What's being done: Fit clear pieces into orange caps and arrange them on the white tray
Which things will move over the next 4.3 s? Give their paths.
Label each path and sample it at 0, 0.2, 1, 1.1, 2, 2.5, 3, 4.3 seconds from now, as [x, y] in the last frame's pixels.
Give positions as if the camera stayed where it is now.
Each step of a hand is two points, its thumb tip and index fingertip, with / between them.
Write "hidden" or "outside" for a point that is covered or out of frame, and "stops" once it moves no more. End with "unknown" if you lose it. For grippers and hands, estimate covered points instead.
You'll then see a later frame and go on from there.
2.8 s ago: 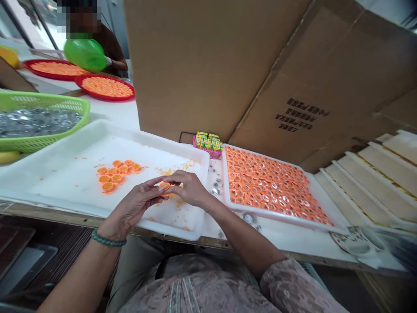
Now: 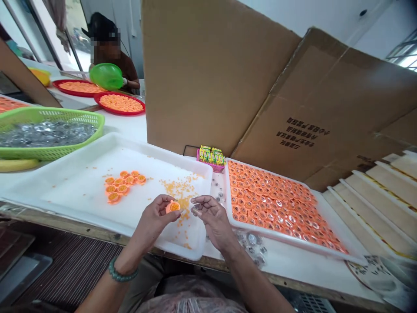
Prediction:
clear plastic piece: [197, 210] [187, 205] [190, 208] [191, 208] [192, 209] [197, 207] [193, 210] [180, 209]
left hand: [181, 211]/[174, 202] [181, 212]/[174, 202] [182, 215]/[177, 206] [182, 215]/[176, 206] [183, 214]/[178, 207] stops
right hand: [196, 211]/[197, 201] [186, 206]/[186, 194] [191, 208]/[193, 202] [194, 206]/[194, 199] [197, 204]/[195, 196] [199, 204]/[196, 194] [196, 209]/[193, 201] [181, 208]/[183, 206]

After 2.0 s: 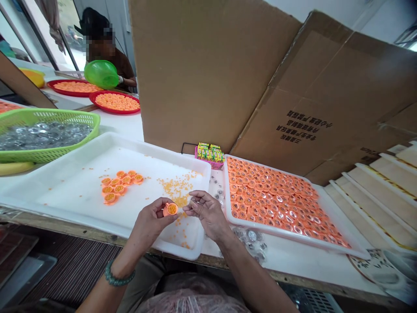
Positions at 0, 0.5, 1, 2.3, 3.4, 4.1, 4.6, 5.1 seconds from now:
orange plastic cap: [170, 210] [171, 210] [171, 210] [172, 211] [172, 212] [181, 217] [235, 187] [244, 186]
clear plastic piece: [188, 208] [193, 206] [189, 209] [177, 208] [172, 211] [181, 216] [235, 186] [244, 185]
left hand: [179, 214]/[175, 206] [179, 214]/[175, 206] [180, 214]/[176, 206] [180, 216]/[178, 208] [178, 215]/[171, 193] unknown
right hand: [193, 203]/[192, 194] [195, 203]/[192, 192] [192, 209]/[189, 200] [177, 207]/[180, 205] [175, 209]/[173, 205] [177, 225]/[179, 213] [234, 185]/[232, 186] [245, 185]/[247, 191]

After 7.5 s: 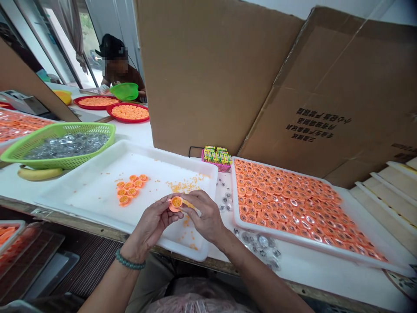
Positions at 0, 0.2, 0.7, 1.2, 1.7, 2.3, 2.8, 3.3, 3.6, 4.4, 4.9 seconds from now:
orange plastic cap: [176, 203] [174, 205] [177, 205] [177, 208] [182, 212] [181, 208] [179, 208] stops
clear plastic piece: hidden hidden hidden hidden hidden hidden [207, 212] [189, 207] [189, 208] [182, 207] [181, 209]
left hand: [174, 200]/[180, 196] [174, 199]/[179, 198] [179, 201]/[179, 199] [179, 199]/[185, 200] [185, 204]/[187, 204] [179, 201]/[186, 200] [180, 201]/[185, 199] stops
right hand: [186, 207]/[180, 197] [182, 207]/[173, 203] [180, 207]/[180, 209] [204, 205]/[200, 206] [215, 240]/[214, 238] [220, 236]/[216, 238] [209, 213]/[207, 208] [190, 212]/[190, 204] [191, 211]/[190, 205] [181, 207]/[184, 206] [182, 204]/[184, 206]

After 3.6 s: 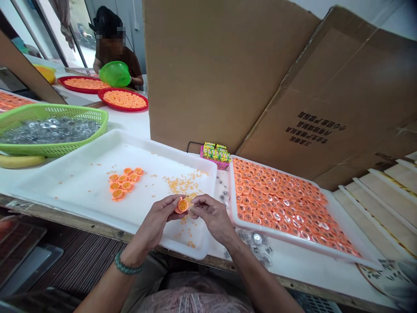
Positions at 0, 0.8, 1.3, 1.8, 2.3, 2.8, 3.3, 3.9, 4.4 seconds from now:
orange plastic cap: [182, 206] [182, 207] [182, 208] [179, 208] [180, 206] [183, 211] [181, 207] [196, 216] [257, 189]
clear plastic piece: [191, 206] [184, 205] [182, 207] [179, 207] [181, 205] [183, 210] [181, 206] [196, 215] [257, 188]
left hand: [181, 199]/[187, 198] [182, 202]/[188, 198] [182, 202]/[186, 198] [182, 202]/[184, 198] [186, 206]/[186, 199] [186, 209]/[185, 195] [188, 212]/[184, 192] [200, 221]/[190, 195] [194, 219]/[188, 204]
right hand: [193, 209]/[192, 203] [183, 206]/[185, 204] [184, 203]/[185, 204] [186, 214]/[177, 207] [187, 215]/[184, 207] [187, 211]/[185, 204] [184, 208]/[183, 201] [196, 217]/[198, 212] [259, 183]/[260, 190]

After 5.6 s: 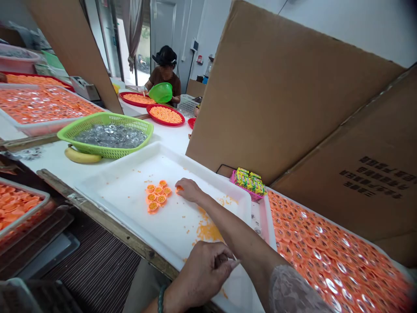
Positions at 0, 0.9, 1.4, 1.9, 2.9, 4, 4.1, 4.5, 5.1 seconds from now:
orange plastic cap: [179, 189] [222, 236] [222, 235] [224, 235] [226, 241] [227, 243] [226, 243] [228, 245] [227, 252]
clear plastic piece: hidden hidden hidden hidden hidden [270, 286] [266, 280] [247, 257] [230, 248]
left hand: [235, 262]/[236, 269] [226, 235]/[225, 227] [226, 233]/[223, 225] [225, 233]/[222, 230] [233, 241]/[224, 234] [235, 244]/[227, 237] [234, 243]/[227, 237] [231, 239]/[231, 238] [234, 241]/[228, 243]
right hand: [179, 192]/[175, 189] [231, 246]/[220, 230] [233, 249]/[225, 231] [270, 267]/[263, 259] [269, 296]/[259, 280] [272, 290]/[265, 279] [271, 283]/[264, 273] [248, 256]/[247, 248] [232, 250]/[230, 244]

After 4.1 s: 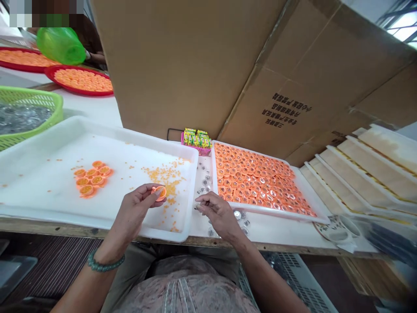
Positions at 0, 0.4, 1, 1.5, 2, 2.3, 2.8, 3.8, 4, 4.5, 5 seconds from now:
orange plastic cap: [160, 193] [161, 193] [161, 199] [163, 203] [160, 201] [162, 200] [161, 201] [164, 196] [163, 194] [164, 195] [165, 198]
clear plastic piece: [197, 206] [177, 196] [163, 195] [165, 200] [161, 200] [163, 199] [162, 199] [165, 195] [164, 193] [166, 193] [165, 197]
left hand: [164, 190]/[164, 188] [160, 188]/[166, 188] [164, 189]/[164, 193] [164, 193]/[172, 193] [171, 207]/[176, 196] [171, 208]/[174, 193] [171, 206]/[171, 198] [169, 198]/[168, 192] [168, 199]/[165, 190] [169, 201]/[167, 190] [171, 201]/[170, 192]
right hand: [201, 207]/[197, 202] [176, 195]/[179, 190] [164, 196]/[165, 193] [166, 197]/[164, 196] [167, 199]/[165, 200] [167, 198]/[166, 199] [166, 198]/[166, 199] [169, 201]/[163, 192] [169, 201]/[169, 193] [173, 200]/[172, 190] [168, 202]/[164, 194]

